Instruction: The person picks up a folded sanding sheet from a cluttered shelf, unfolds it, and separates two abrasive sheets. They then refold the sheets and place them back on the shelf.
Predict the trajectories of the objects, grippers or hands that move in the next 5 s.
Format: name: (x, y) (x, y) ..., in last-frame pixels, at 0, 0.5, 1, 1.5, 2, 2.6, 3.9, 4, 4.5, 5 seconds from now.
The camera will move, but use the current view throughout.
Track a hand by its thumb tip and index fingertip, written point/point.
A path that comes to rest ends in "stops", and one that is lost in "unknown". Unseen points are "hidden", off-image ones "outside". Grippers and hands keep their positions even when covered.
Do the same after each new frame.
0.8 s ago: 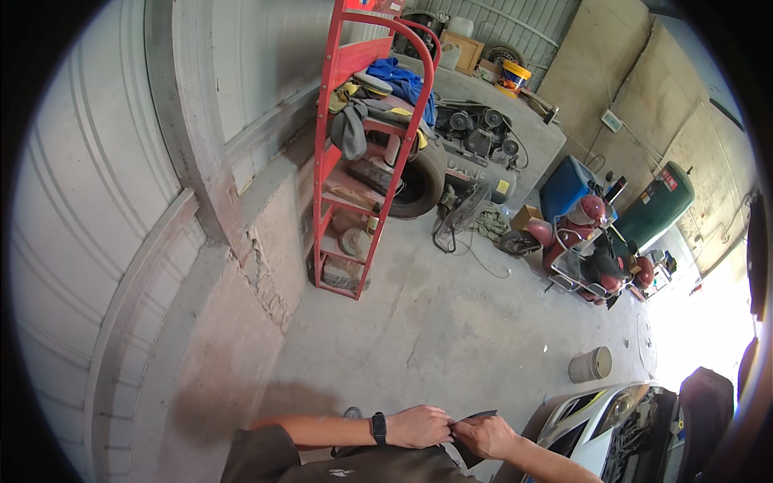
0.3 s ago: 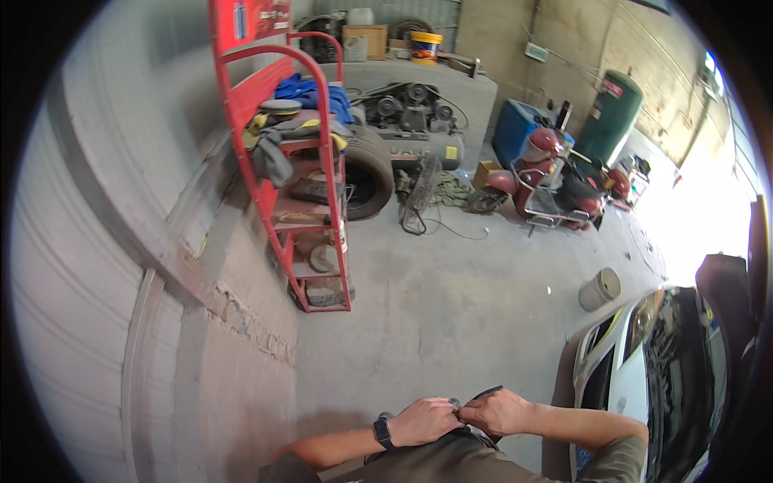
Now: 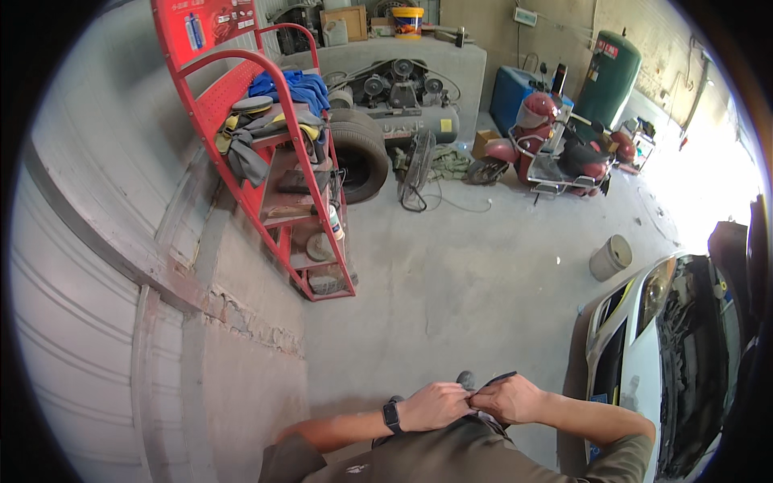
dark sandpaper sheet with tan backing: (498, 379) (560, 330) (580, 276) (614, 216) (620, 179) (621, 146) (629, 116) (638, 123) (665, 165) (665, 155)
dark sandpaper sheet with tan backing: hidden hidden (595, 298) (628, 249) (629, 224) (639, 200) (659, 179) (662, 180) (668, 185) (674, 181)
left hand: (470, 414)/(460, 408) (540, 358)/(533, 355) (571, 286)/(566, 279) (605, 216)/(605, 211) (615, 178)/(616, 167) (621, 152)/(615, 137) (629, 124)/(628, 112) (636, 131)/(637, 119) (661, 166)/(664, 159) (661, 154)/(663, 148)
right hand: (481, 411)/(476, 404) (552, 355)/(549, 352) (594, 291)/(596, 292) (637, 252)/(641, 261) (637, 226)/(639, 234) (647, 202)/(649, 208) (664, 180)/(665, 185) (667, 181)/(667, 185) (673, 187)/(672, 189) (679, 182)/(678, 184)

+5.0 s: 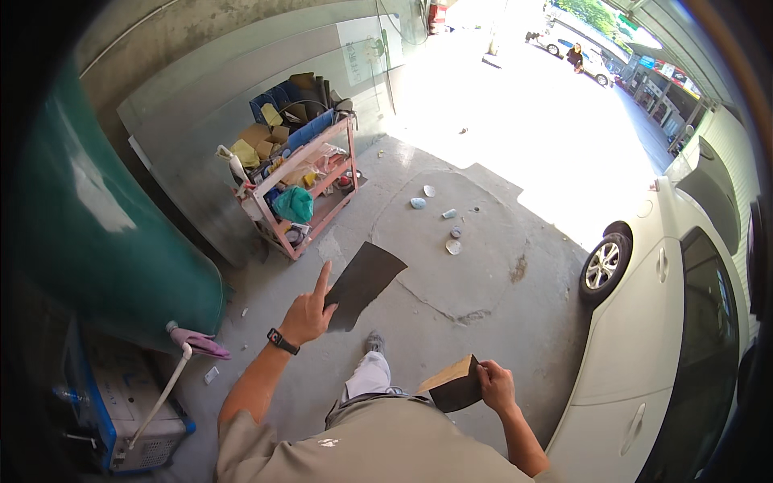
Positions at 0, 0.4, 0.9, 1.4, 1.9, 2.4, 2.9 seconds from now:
dark sandpaper sheet with tan backing: (360, 285) (345, 129) (310, 85) (303, 61) (298, 77) (290, 81) (299, 92)
dark sandpaper sheet with tan backing: (454, 385) (457, 275) (446, 172) (437, 155) (432, 145) (453, 156) (453, 163)
left hand: (333, 304)/(329, 262) (323, 116)/(329, 115) (302, 77)/(301, 76) (293, 57)/(293, 57) (292, 69)/(291, 69) (284, 75)/(285, 74) (284, 85)/(291, 84)
right hand: (479, 365)/(479, 364) (484, 259)/(481, 264) (462, 158)/(463, 163) (452, 143)/(452, 149) (446, 133)/(447, 138) (462, 153)/(460, 157) (453, 170)/(449, 173)

